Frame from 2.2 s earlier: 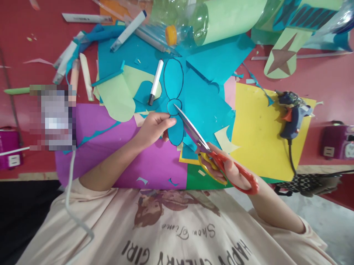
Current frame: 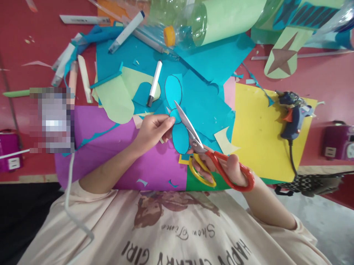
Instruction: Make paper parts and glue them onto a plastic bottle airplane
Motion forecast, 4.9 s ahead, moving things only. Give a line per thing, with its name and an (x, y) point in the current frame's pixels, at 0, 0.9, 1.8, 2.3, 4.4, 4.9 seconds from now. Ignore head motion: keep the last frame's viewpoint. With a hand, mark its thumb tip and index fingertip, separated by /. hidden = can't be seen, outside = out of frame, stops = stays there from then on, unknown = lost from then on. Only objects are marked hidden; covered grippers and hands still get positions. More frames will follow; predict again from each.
scissors with red and yellow handles: (201, 149) (202, 151) (202, 147) (204, 148) (208, 149) (209, 150)
left hand: (175, 119)/(167, 138) (177, 125)/(172, 138) (180, 129)/(180, 138) (181, 129)/(177, 140) (172, 118)/(165, 131) (172, 115)/(172, 126)
right hand: (236, 154)/(192, 158) (228, 151)/(187, 156) (232, 152)/(189, 154) (228, 153)/(192, 153) (226, 161)/(196, 157) (226, 164)/(197, 158)

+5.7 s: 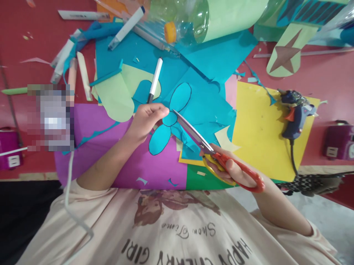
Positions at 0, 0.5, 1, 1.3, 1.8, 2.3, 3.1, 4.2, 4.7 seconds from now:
scissors with red and yellow handles: (211, 152) (208, 150) (205, 149) (204, 149) (203, 149) (203, 148) (203, 148) (212, 148) (209, 150)
blue paper propeller cutout: (170, 118) (174, 123) (175, 124) (175, 124) (180, 126) (187, 123) (188, 123) (185, 126) (183, 131)
left hand: (169, 111)/(158, 121) (172, 118)/(165, 126) (173, 118)/(166, 128) (174, 118)/(166, 128) (179, 118)/(170, 133) (175, 124)/(175, 133) (176, 122)/(175, 133) (175, 121)/(171, 134) (175, 120)/(167, 134)
right hand: (232, 164)/(199, 160) (246, 166)/(193, 159) (238, 160)/(190, 158) (237, 159)/(200, 165) (231, 159)/(202, 165) (232, 157)/(192, 157) (225, 160)/(192, 156) (227, 160)/(211, 162) (237, 165)/(206, 168)

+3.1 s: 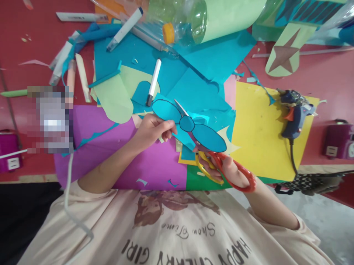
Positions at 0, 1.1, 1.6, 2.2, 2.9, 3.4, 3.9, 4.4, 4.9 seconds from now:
scissors with red and yellow handles: (202, 149) (211, 149) (208, 151) (207, 151) (209, 151) (208, 152) (206, 150) (207, 150) (210, 152)
blue paper propeller cutout: (187, 124) (184, 127) (182, 132) (185, 138) (182, 138) (177, 139) (178, 146) (177, 146) (169, 145)
left hand: (176, 123)/(174, 134) (175, 122)/(171, 135) (174, 121)/(167, 135) (178, 127)/(168, 140) (179, 126)/(169, 140) (173, 116)/(168, 131) (177, 123)/(169, 136) (175, 122)/(169, 135) (174, 120)/(156, 130)
right hand: (224, 161)/(192, 157) (226, 161)/(210, 163) (236, 166)/(206, 169) (228, 164)/(201, 167) (229, 166)/(205, 164) (230, 168)/(194, 159) (232, 160)/(193, 156) (225, 161)/(193, 158) (225, 164)/(195, 157)

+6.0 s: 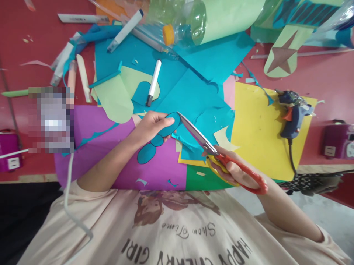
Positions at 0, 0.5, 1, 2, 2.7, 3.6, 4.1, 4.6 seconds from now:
scissors with red and yellow handles: (215, 153) (231, 112) (224, 90) stops
blue paper propeller cutout: (157, 140) (162, 137) (167, 128) (178, 111) (184, 115) (180, 112) (179, 109) (176, 106)
left hand: (175, 121)/(165, 132) (175, 111)/(171, 129) unknown
right hand: (231, 166)/(200, 160) (222, 123)/(225, 112) (205, 110)/(204, 94) (179, 125)/(178, 101) (186, 114)/(186, 110) (183, 116)/(190, 108) (193, 108)/(192, 123) unknown

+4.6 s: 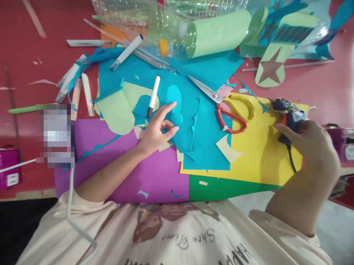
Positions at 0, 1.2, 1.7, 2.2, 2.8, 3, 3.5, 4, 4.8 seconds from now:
dark blue hot glue gun: hidden (218, 114) (213, 116) (214, 115) (233, 105) (224, 111) (215, 122) stops
left hand: (177, 127)/(179, 103) (181, 133)/(178, 100) (182, 134)/(177, 100) (182, 134)/(175, 98) (180, 131)/(172, 96) (181, 132)/(174, 98) (182, 133)/(178, 102) stops

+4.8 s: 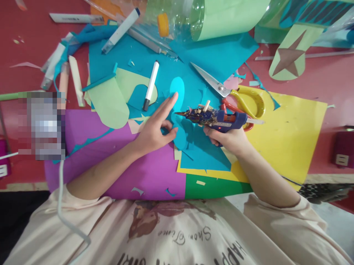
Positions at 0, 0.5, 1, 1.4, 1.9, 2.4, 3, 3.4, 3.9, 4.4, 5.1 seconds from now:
dark blue hot glue gun: (217, 119) (214, 122) (214, 122) (216, 119) (219, 117) (219, 118) (218, 118) (217, 122) (217, 119) (219, 118) (229, 110)
left hand: (179, 130)/(177, 95) (179, 130)/(177, 94) (178, 130)/(171, 91) (178, 129)/(170, 89) (178, 129)/(172, 92) (180, 132)/(179, 97) (176, 127)/(170, 90) (180, 130)/(177, 94) (179, 130)/(175, 93) (179, 130)/(177, 95) (178, 129)/(173, 92)
right hand: (203, 130)/(209, 132) (201, 133)/(209, 134) (198, 133)/(209, 137) (202, 131)/(209, 134) (204, 130)/(212, 132) (205, 131)/(212, 133) (206, 131)/(212, 133) (201, 133)/(213, 138) (203, 132)/(211, 135) (206, 131)/(212, 133) (211, 124)/(215, 126)

